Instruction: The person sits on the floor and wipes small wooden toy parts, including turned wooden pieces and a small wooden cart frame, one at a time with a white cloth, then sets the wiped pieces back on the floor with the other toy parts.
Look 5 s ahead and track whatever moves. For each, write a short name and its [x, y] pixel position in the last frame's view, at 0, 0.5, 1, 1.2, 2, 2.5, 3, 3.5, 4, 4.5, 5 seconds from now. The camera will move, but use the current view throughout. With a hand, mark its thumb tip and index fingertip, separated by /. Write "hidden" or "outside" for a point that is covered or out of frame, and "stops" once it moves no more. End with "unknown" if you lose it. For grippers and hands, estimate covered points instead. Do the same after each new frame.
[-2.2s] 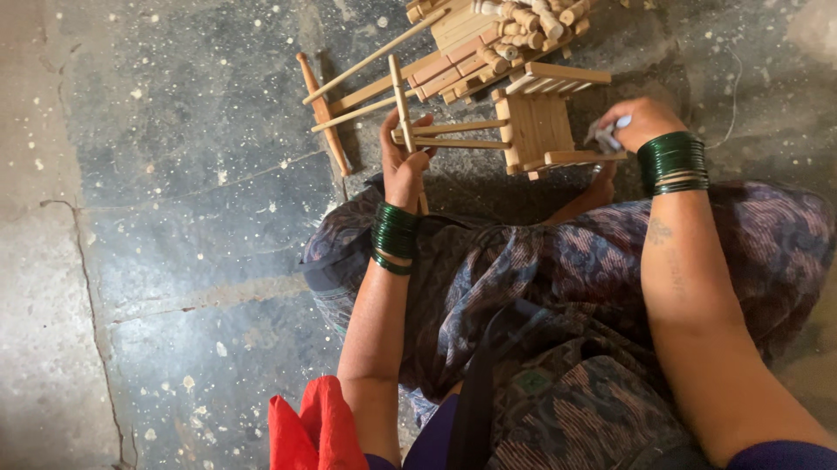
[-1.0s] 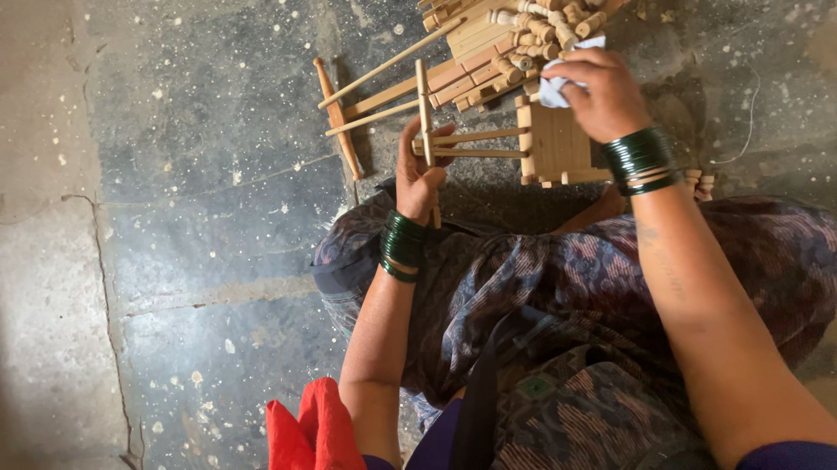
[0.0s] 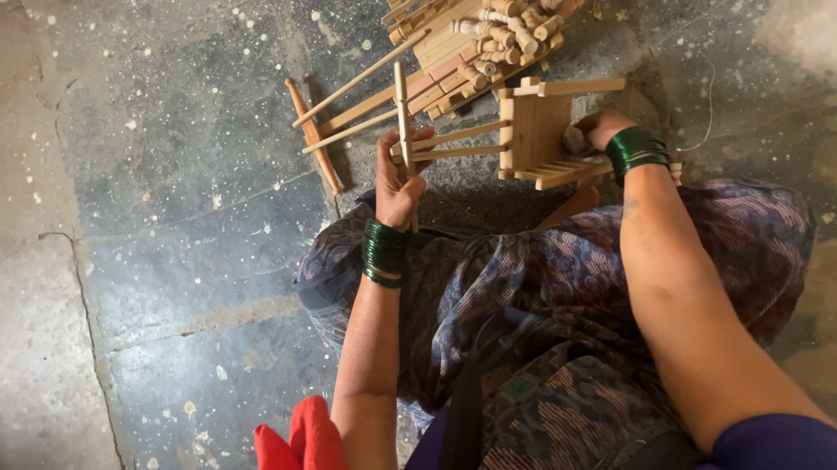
small wooden toy cart with slatted sides: [539, 132] [541, 130] [538, 136] [545, 136] [688, 65] [636, 85] [635, 83] [631, 84] [625, 86] [599, 85] [599, 85]
white cloth: [575, 137] [633, 61] [556, 96] [571, 92] [794, 15] [714, 59] [732, 67] [686, 84] [749, 51] outside outside
left hand: [417, 184]/[407, 129] [420, 184]/[410, 132] [422, 188]/[417, 135] [442, 186]/[432, 132] [442, 171]/[430, 131] [443, 176]/[431, 137] [447, 174]/[439, 138] [452, 173]/[449, 138] [463, 172]/[464, 139] [469, 173]/[472, 140] [473, 174]/[476, 141]
right hand: [586, 130]/[570, 119] [663, 56]/[651, 41] [570, 103]/[560, 74] [582, 95]/[578, 71] [788, 22]/outside [702, 47]/[727, 55] [745, 46]/[759, 43] [680, 76]/[698, 68] [753, 53]/[774, 22] outside outside

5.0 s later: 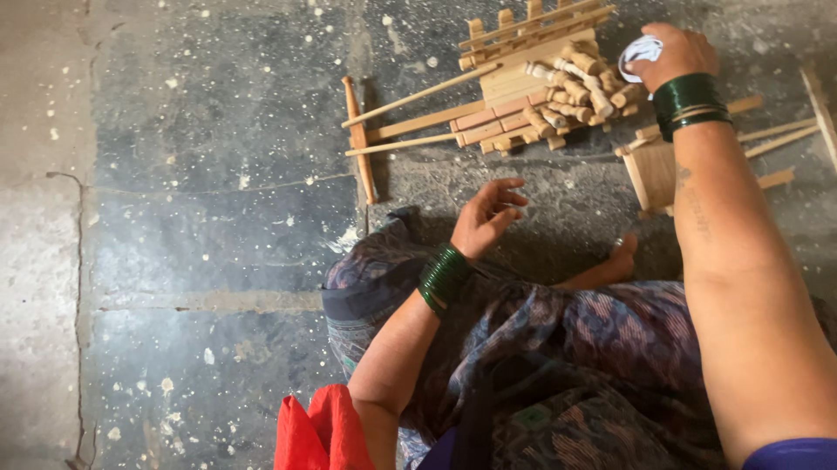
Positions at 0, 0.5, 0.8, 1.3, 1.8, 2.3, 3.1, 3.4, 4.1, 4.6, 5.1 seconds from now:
white cloth: [641, 55] [677, 104] [549, 199] [560, 186] [561, 172] [563, 187] [582, 172] [545, 217] [560, 194] [596, 177] [587, 185]
wooden figure with round head: [654, 70] [671, 74] [517, 185] [545, 189] [524, 190] [533, 193] [527, 170] [540, 180] [535, 183] [549, 178] [554, 191]
left hand: [508, 213]/[519, 182] [500, 189]/[507, 165] [491, 179]/[506, 167] [531, 210]/[539, 190] [527, 204]/[515, 176] [517, 197]/[528, 212] [498, 188]/[524, 191] [498, 188]/[534, 208] [524, 202]/[515, 171] [527, 211]/[522, 188] [536, 216]/[537, 184]
right hand: [629, 61]/[645, 26] [672, 91]/[674, 75] [546, 208]/[548, 175] [557, 167]/[548, 176] [550, 177]/[551, 163] [549, 191]/[553, 166] [577, 171]/[568, 144] [538, 223]/[519, 186] [551, 190]/[548, 160] [612, 151]/[590, 143] [577, 178]/[570, 175]

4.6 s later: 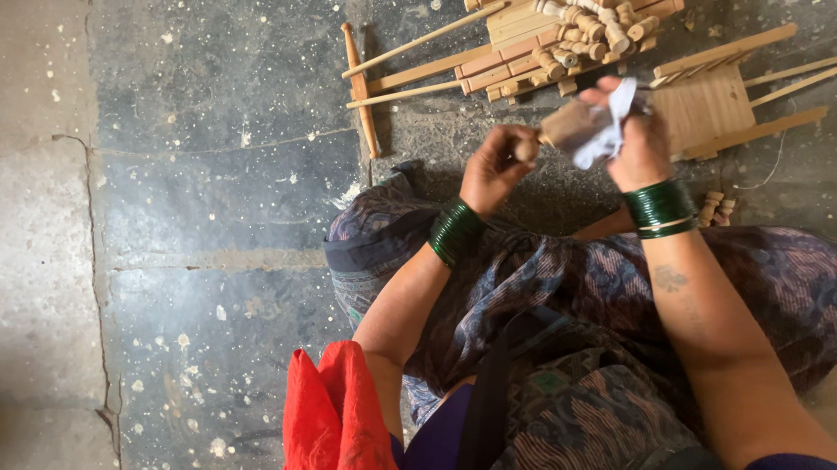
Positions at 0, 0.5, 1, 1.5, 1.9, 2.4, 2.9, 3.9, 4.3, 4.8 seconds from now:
white cloth: [609, 125] [599, 133] [579, 146] [595, 137] [565, 138] [534, 160] [746, 62] [701, 96] [765, 87] [703, 95]
wooden figure with round head: [560, 131] [564, 144] [546, 146] [568, 139] [505, 116] hidden hidden hidden [693, 103] [705, 100]
left hand: [535, 164]/[530, 139] [544, 169]/[546, 134] [510, 140]/[527, 149] [540, 166]/[545, 143] [485, 134]/[484, 127] [514, 167]/[516, 145] [514, 169]/[523, 156] stops
right hand: [628, 95]/[604, 88] [588, 125]/[582, 123] [567, 144]/[566, 128] [604, 110]/[573, 123] [554, 139]/[558, 118] [535, 157]/[526, 135] [729, 75]/[749, 51] [684, 106]/[709, 70] [751, 97]/[761, 69] [691, 98]/[701, 75]

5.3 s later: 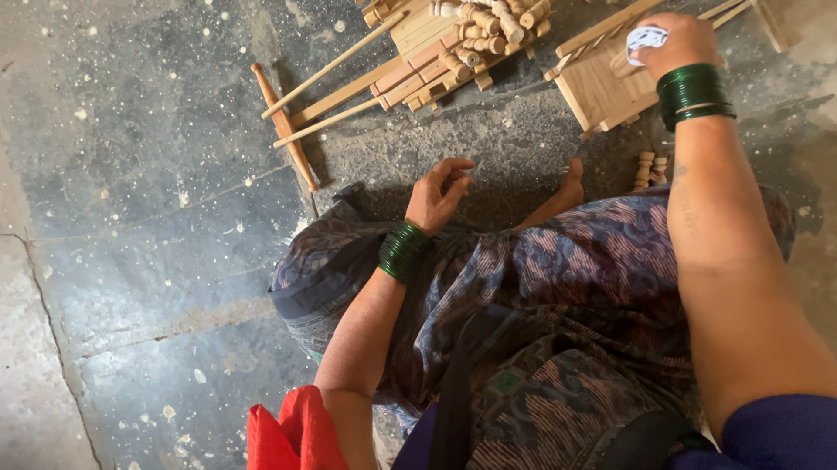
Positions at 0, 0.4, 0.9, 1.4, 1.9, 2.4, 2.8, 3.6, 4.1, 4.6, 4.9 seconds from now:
white cloth: [645, 42] [697, 20] [564, 28] [606, 1] [458, 133] [443, 129] [429, 142] [485, 117] [490, 148] [472, 121] [491, 55]
small turned wooden spindle: [534, 14] [534, 14] [534, 14] outside [448, 156] hidden hidden [451, 133] [463, 143] [444, 132] [452, 141]
left hand: [463, 181]/[469, 164] [467, 180]/[472, 162] [478, 176]/[480, 160] [482, 175]/[486, 158] [452, 162]/[448, 139] [450, 164]/[451, 145] [442, 161]/[441, 141] [453, 154]/[445, 130] [472, 158]/[462, 140] [454, 148]/[446, 134] [455, 150]/[438, 115]
right hand: [630, 53]/[640, 22] [682, 34]/[699, 1] [564, 35]/outside [593, 9]/outside [453, 137]/[454, 112] [446, 110]/[437, 83] [433, 139]/[424, 108] [498, 123]/[495, 92] [500, 138]/[481, 134] [491, 121]/[484, 104] [504, 71]/[489, 53]

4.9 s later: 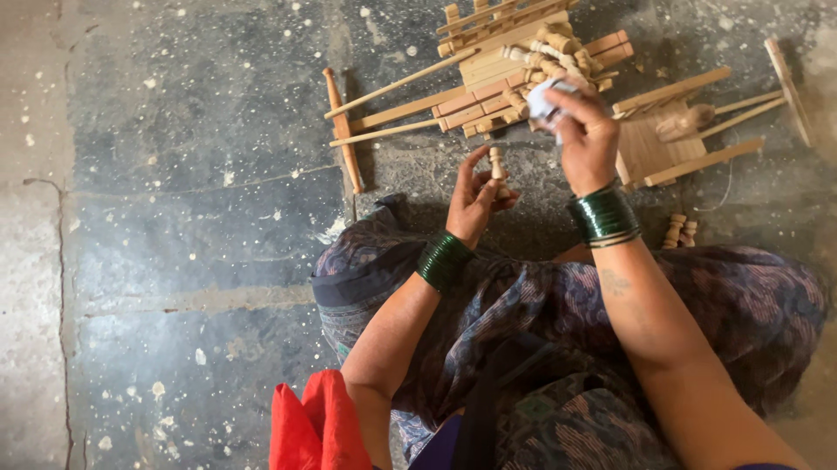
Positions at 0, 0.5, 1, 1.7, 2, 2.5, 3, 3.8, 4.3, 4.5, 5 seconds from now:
white cloth: [549, 101] [552, 111] [529, 164] [517, 183] [525, 170] [542, 176] [545, 196] [552, 173] [556, 160] [558, 155] [585, 102]
small turned wooden spindle: [498, 171] [499, 171] [510, 178] [494, 173] [506, 178] [529, 179] [530, 182] [610, 139] [644, 131] stops
left hand: [496, 181]/[484, 146] [514, 198]/[484, 146] [518, 204]/[497, 149] [503, 201]/[477, 149] [509, 207]/[488, 149] [505, 215]/[508, 164] [487, 203]/[493, 164] [498, 211]/[509, 182] [500, 210]/[510, 182] [502, 208]/[513, 181] [505, 208]/[517, 185]
right hand: [557, 117]/[549, 99] [565, 114]/[563, 104] [527, 168]/[522, 153] [522, 189]/[513, 177] [523, 177]/[518, 162] [543, 174]/[523, 152] [531, 183]/[527, 172] [616, 135]/[620, 127] [539, 198]/[537, 202] [545, 153]/[549, 154] [571, 87]/[582, 74]

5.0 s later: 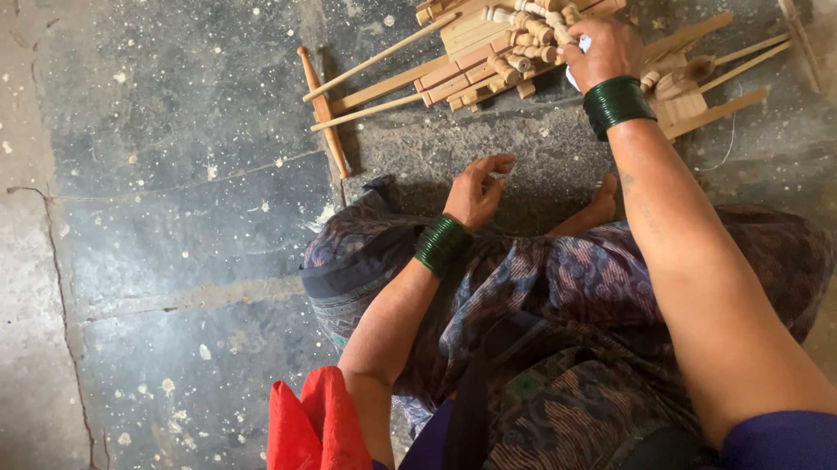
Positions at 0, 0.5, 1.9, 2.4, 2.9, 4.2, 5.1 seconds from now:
white cloth: [578, 63] [603, 114] [517, 176] [536, 147] [513, 156] [512, 148] [523, 143]
small turned wooden spindle: [564, 37] [588, 64] [478, 142] [515, 164] [486, 149] [501, 155] [519, 173]
left hand: [499, 182]/[510, 157] [511, 180]/[514, 148] [500, 161]/[466, 116] [524, 188]/[501, 133] [505, 174]/[471, 128] [510, 187]/[475, 126] [519, 197]/[495, 138]
right hand: [563, 47]/[574, 32] [605, 78]/[603, 76] [522, 168]/[519, 152] [534, 140]/[531, 129] [511, 163]/[503, 146] [513, 153]/[504, 139] [513, 152]/[509, 136]

